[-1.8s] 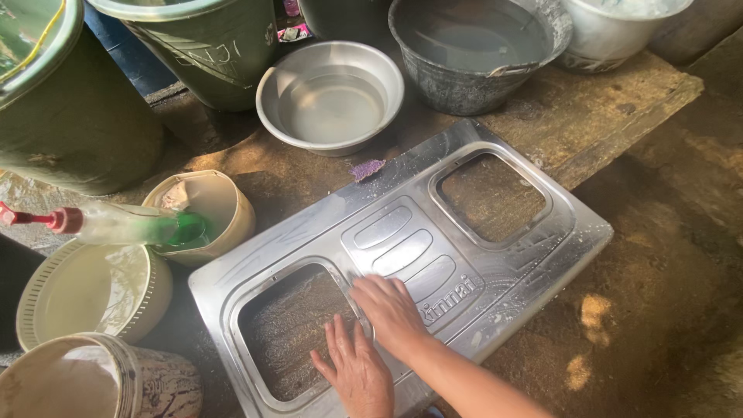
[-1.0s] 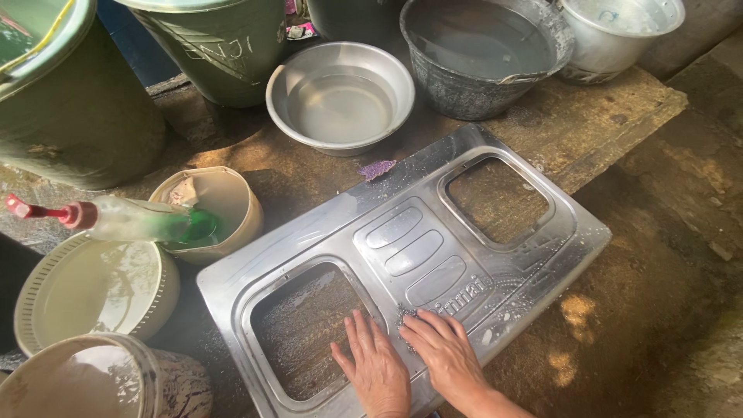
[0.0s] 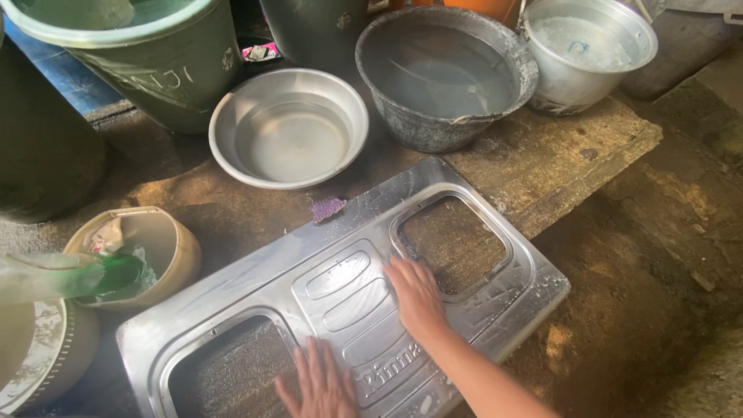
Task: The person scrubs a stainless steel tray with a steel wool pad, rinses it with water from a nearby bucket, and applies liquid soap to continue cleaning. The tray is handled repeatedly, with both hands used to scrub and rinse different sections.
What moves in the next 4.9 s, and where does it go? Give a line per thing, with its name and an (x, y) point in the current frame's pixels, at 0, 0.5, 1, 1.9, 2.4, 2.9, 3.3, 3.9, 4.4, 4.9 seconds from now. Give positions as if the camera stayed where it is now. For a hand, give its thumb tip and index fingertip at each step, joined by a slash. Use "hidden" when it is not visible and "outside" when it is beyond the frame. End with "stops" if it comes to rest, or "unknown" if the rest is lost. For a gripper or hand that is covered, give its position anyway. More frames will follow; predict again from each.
steel wool pad: (339, 256) (382, 220) hidden hidden hidden hidden (507, 223) (498, 199) (505, 209) (526, 238)
left hand: (348, 370)/(320, 340) (366, 350)/(332, 323) (370, 347)/(338, 322) (365, 347)/(335, 326) (366, 339)/(334, 317) (366, 332)/(332, 308) (383, 324)/(348, 297) (425, 280)/(383, 254) (420, 290)/(377, 263) (418, 287)/(378, 260)
right hand: (405, 286)/(388, 266) (389, 241)/(378, 226) (434, 309)/(414, 284) (396, 226)/(385, 213) (415, 224)/(404, 218) (417, 222)/(409, 218) (513, 239)/(502, 222) (505, 201)/(496, 194) (513, 214)/(505, 203) (527, 248)/(527, 235)

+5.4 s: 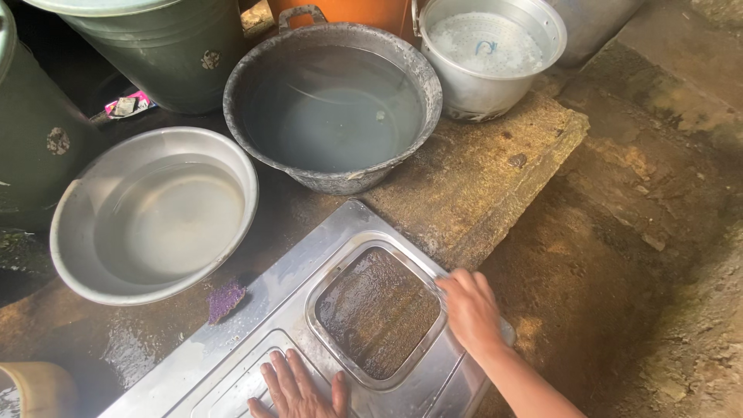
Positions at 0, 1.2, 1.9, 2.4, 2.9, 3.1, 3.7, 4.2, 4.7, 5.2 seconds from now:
steel wool pad: (440, 284) hidden hidden (356, 241) (365, 289) (369, 311) (381, 381) (397, 390) (445, 318) (430, 273)
left hand: (336, 376)/(285, 354) (340, 366)/(283, 349) (342, 366)/(284, 349) (342, 366)/(284, 345) (319, 376)/(288, 348) (309, 382)/(285, 351) (304, 384)/(282, 350) (302, 386)/(281, 350) (302, 380)/(282, 349) (303, 377)/(286, 349)
right hand: (447, 291)/(437, 280) (332, 279)/(323, 278) (335, 274)/(328, 272) (361, 247)/(355, 244) (321, 352)/(317, 344) (356, 395)/(351, 382) (392, 407)/(381, 383) (404, 403)/(397, 385) (449, 327)/(447, 316) (435, 280)/(431, 274)

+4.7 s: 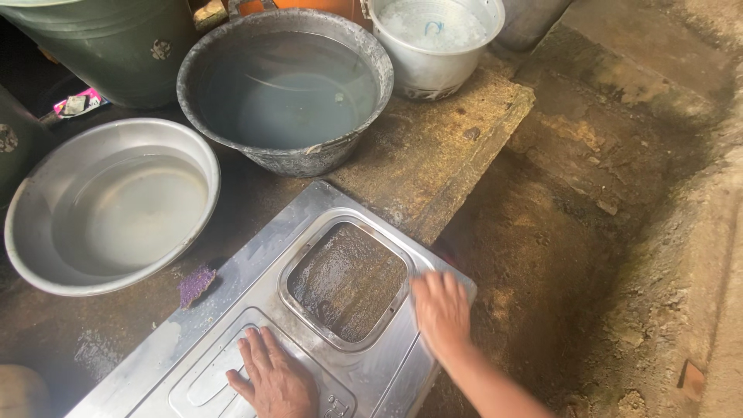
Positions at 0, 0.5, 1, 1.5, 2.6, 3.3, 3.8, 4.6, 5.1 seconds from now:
steel wool pad: (416, 282) (397, 242) (322, 199) (295, 214) (347, 186) (227, 251) (249, 239) (249, 237) (294, 210)
left hand: (283, 357)/(260, 330) (284, 355)/(264, 330) (280, 356)/(266, 333) (292, 358)/(268, 329) (294, 334)/(281, 324) (298, 342)/(262, 321) (295, 345)/(260, 326) (290, 341)/(252, 325) (287, 350)/(242, 341)
right hand: (420, 291)/(417, 280) (403, 248)/(399, 242) (330, 203)/(328, 200) (293, 214)/(288, 198) (357, 192)/(348, 175) (241, 263)/(226, 254) (258, 254)/(245, 242) (255, 254)/(241, 245) (303, 228)/(291, 210)

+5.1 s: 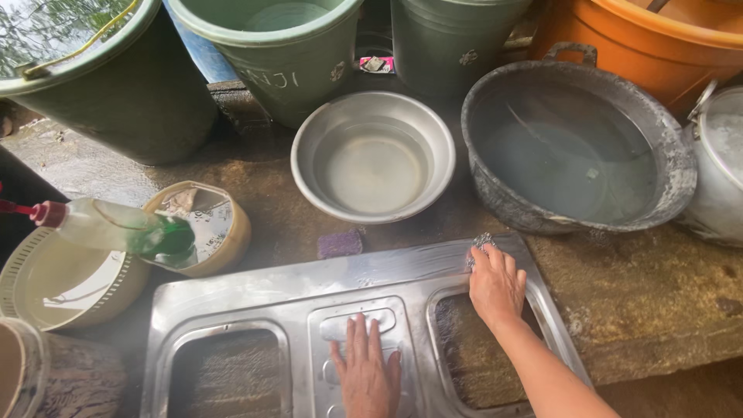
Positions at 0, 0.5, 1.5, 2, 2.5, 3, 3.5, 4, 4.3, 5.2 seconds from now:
steel wool pad: (479, 250) (342, 317) (386, 338) (408, 349) (582, 397) outside (575, 414) outside (419, 312) (410, 348)
left hand: (395, 353)/(371, 317) (331, 367)/(293, 329) (334, 369)/(298, 334) (336, 368)/(299, 332) (332, 366)/(296, 330) (333, 367)/(296, 330) (334, 366)/(297, 330) (335, 366)/(299, 331) stops
right hand: (476, 269)/(476, 247) (347, 360)/(342, 324) (416, 380)/(418, 348) (405, 388)/(403, 354) outside/(573, 389) outside/(570, 409) outside/(563, 405) outside (408, 340)/(405, 319) (406, 380)/(402, 354)

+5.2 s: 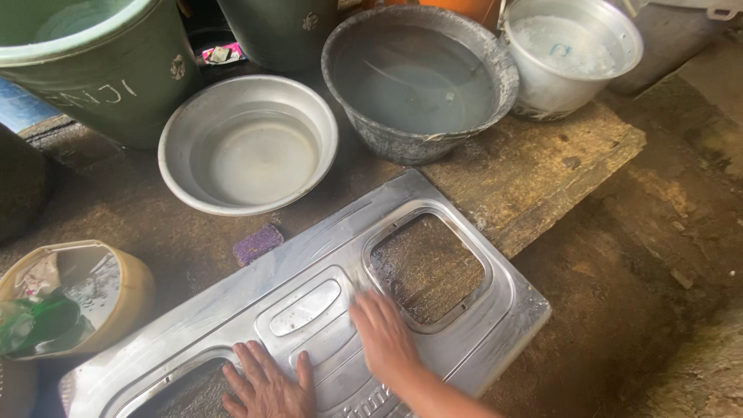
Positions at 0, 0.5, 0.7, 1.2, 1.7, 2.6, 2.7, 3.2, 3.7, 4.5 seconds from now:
steel wool pad: (360, 294) (354, 270) (400, 318) (403, 322) (403, 368) stops
left hand: (303, 356)/(249, 344) (299, 351)/(245, 340) (300, 351)/(245, 340) (301, 352)/(247, 339) (327, 332)/(278, 317) (387, 322)/(336, 323) (394, 305)/(346, 307) (438, 177)/(407, 175) (453, 132)/(424, 143) (310, 269)/(305, 271)
right hand: (367, 324)/(355, 305) (358, 300)/(347, 280) (414, 346)/(395, 323) (409, 355)/(392, 327) (381, 381)/(368, 340) (436, 337)/(415, 311) (440, 305)/(418, 281) (453, 160)/(428, 152) (444, 100)/(422, 101) (421, 96)/(386, 114)

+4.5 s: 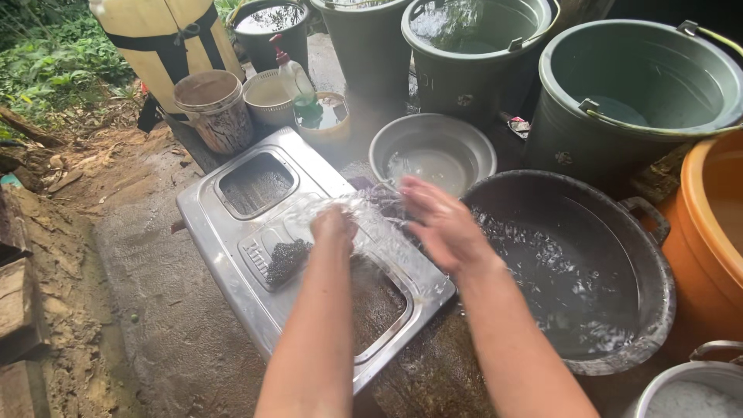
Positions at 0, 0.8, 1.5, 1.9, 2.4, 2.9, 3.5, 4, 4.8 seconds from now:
left hand: (339, 207)/(342, 210) (306, 222)/(309, 224) (335, 192)/(336, 197) (328, 198)/(329, 204) (315, 196)/(321, 199) (321, 227)/(325, 233) (302, 251)/(308, 253) (312, 253)/(316, 256) (326, 246)/(328, 249)
right hand: (426, 199)/(413, 188) (426, 218)/(418, 205) (421, 165)/(406, 155) (566, 273)/(570, 267) (331, 160)/(330, 124) (564, 279)/(561, 273) (384, 224)/(377, 217) (557, 290)/(555, 291) (551, 281)/(547, 279)

